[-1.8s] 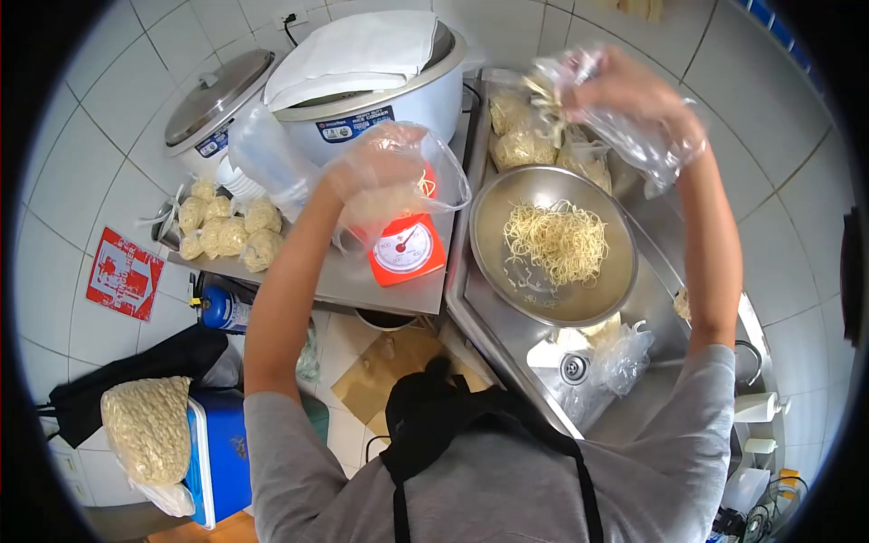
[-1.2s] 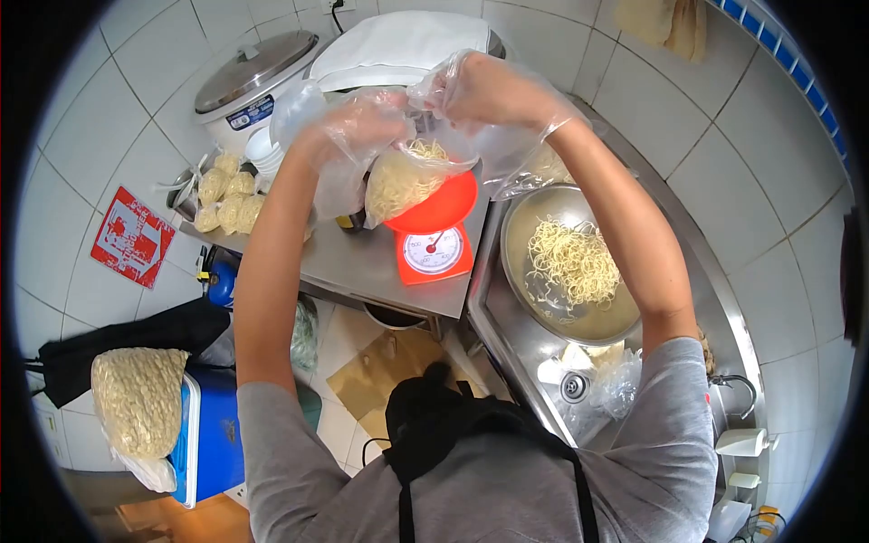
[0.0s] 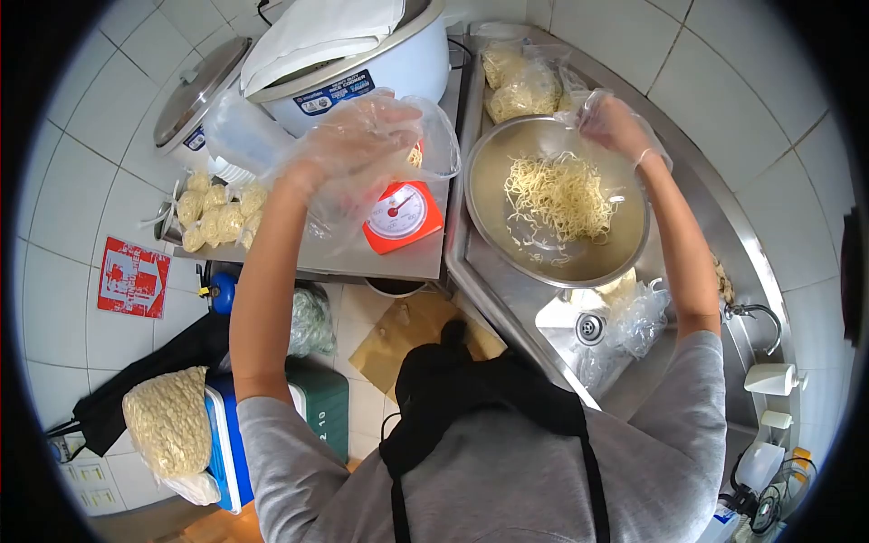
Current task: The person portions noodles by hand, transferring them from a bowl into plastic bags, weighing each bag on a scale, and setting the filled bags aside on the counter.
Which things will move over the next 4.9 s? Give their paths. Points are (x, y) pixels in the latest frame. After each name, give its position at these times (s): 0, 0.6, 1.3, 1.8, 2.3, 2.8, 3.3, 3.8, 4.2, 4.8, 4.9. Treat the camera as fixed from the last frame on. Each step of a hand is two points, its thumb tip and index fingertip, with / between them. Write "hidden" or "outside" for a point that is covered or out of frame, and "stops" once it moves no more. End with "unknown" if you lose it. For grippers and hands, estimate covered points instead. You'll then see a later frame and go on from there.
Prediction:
clear plastic bag of noodles: (401, 152) (411, 146) (399, 144) (368, 149) (382, 148) (398, 151) stops
pile of loose yellow noodles: (558, 198) (558, 198) (558, 198) (558, 198) (558, 198) (550, 195) (577, 174) (550, 199) (549, 189) (554, 210) (564, 220)
left hand: (414, 133)/(413, 114) (412, 146)/(413, 125) (393, 136)/(397, 103) (348, 124)/(358, 92) (369, 132)/(385, 97) (380, 155)/(392, 123) (364, 152)/(380, 117) (352, 156)/(367, 121) (343, 170)/(356, 132) (338, 183)/(351, 150) (342, 185)/(352, 151)
right hand: (578, 123)/(586, 122) (542, 255)/(557, 259) (537, 123)/(521, 118) (357, 74)/(372, 69) (400, 74)/(408, 74) (560, 194)/(560, 168) (610, 119)/(604, 98) (568, 179)/(556, 162) (572, 176)/(576, 151) (575, 197)/(563, 162) (546, 195)/(540, 168)

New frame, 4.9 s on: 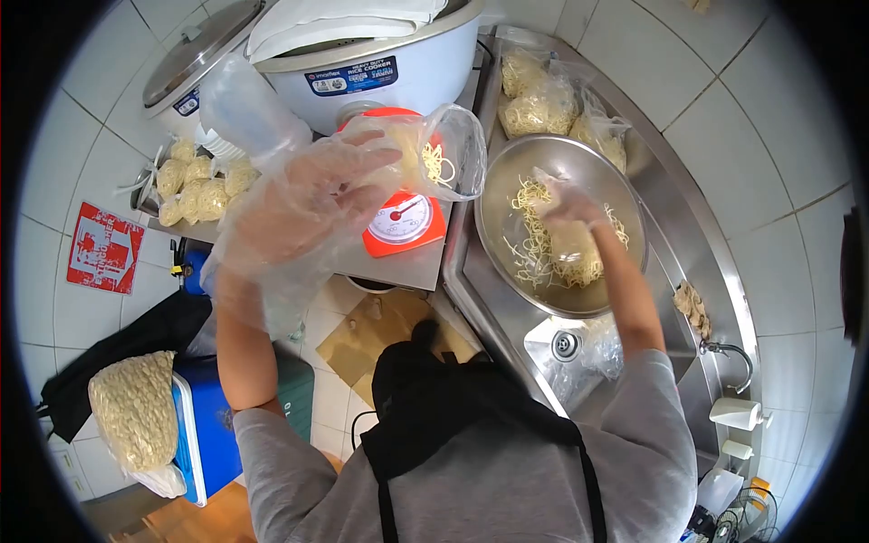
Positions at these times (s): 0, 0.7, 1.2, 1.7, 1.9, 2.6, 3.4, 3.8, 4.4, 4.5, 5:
clear plastic bag of noodles: (424, 155) (424, 155) (424, 155) (424, 155) (446, 157) (353, 135) (423, 176) (446, 177) (398, 163) (399, 164) (405, 167)
left hand: (368, 195)/(387, 157) (395, 200)/(416, 164) (370, 205)/(390, 159) (418, 176)/(438, 142) (444, 174)/(450, 149) (324, 98)/(343, 60) (383, 190)/(401, 149) (387, 218)/(392, 197) (387, 198)/(406, 167) (370, 194)/(388, 162) (368, 213)/(377, 180)
right hand: (552, 218)/(549, 189) (539, 218)/(529, 197) (540, 240)/(537, 231) (651, 110)/(646, 96) (640, 79)/(637, 68) (359, 19)/(377, 13) (583, 204)/(593, 207) (544, 218)/(552, 213) (434, 167)/(438, 151) (442, 153)/(452, 137) (668, 75)/(645, 67)

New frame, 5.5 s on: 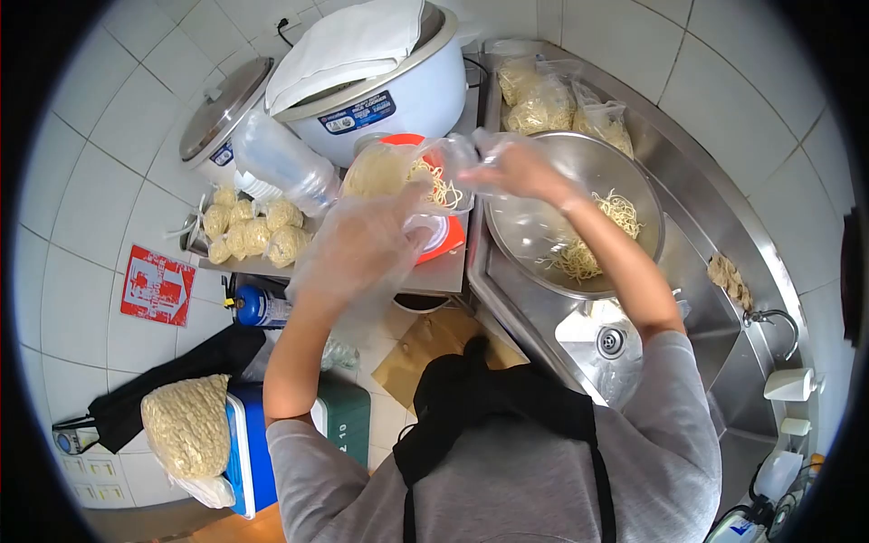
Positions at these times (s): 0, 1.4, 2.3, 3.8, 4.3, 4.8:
clear plastic bag of noodles: (405, 176) (405, 176) (405, 176) (374, 164) (375, 166) (395, 175)
left hand: (420, 226)/(421, 199) (335, 299)/(332, 295) (333, 329)/(331, 323) (350, 159)/(361, 127) (358, 160)/(375, 126) (351, 201)/(353, 181)
right hand: (463, 169)/(490, 159) (628, 262)/(628, 270) (577, 160)/(577, 157) (342, 86)/(351, 74) (377, 74)/(383, 68) (540, 150)/(549, 148)

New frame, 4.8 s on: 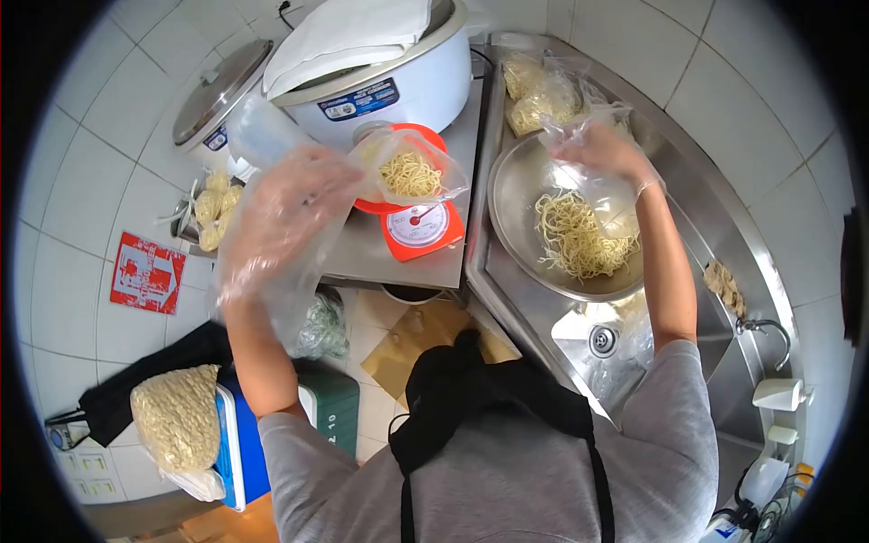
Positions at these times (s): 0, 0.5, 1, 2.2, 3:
clear plastic bag of noodles: (405, 170) (392, 168) (390, 166) (354, 125) (376, 135)
left hand: (356, 195)/(359, 174) (392, 215)/(396, 185) (366, 191)/(367, 178) (288, 128)/(277, 120) (343, 138)/(299, 103)
right hand: (550, 149)/(559, 147) (433, 180)/(439, 171) (404, 116)/(409, 107) (389, 55)/(416, 56) (380, 56)/(409, 64)

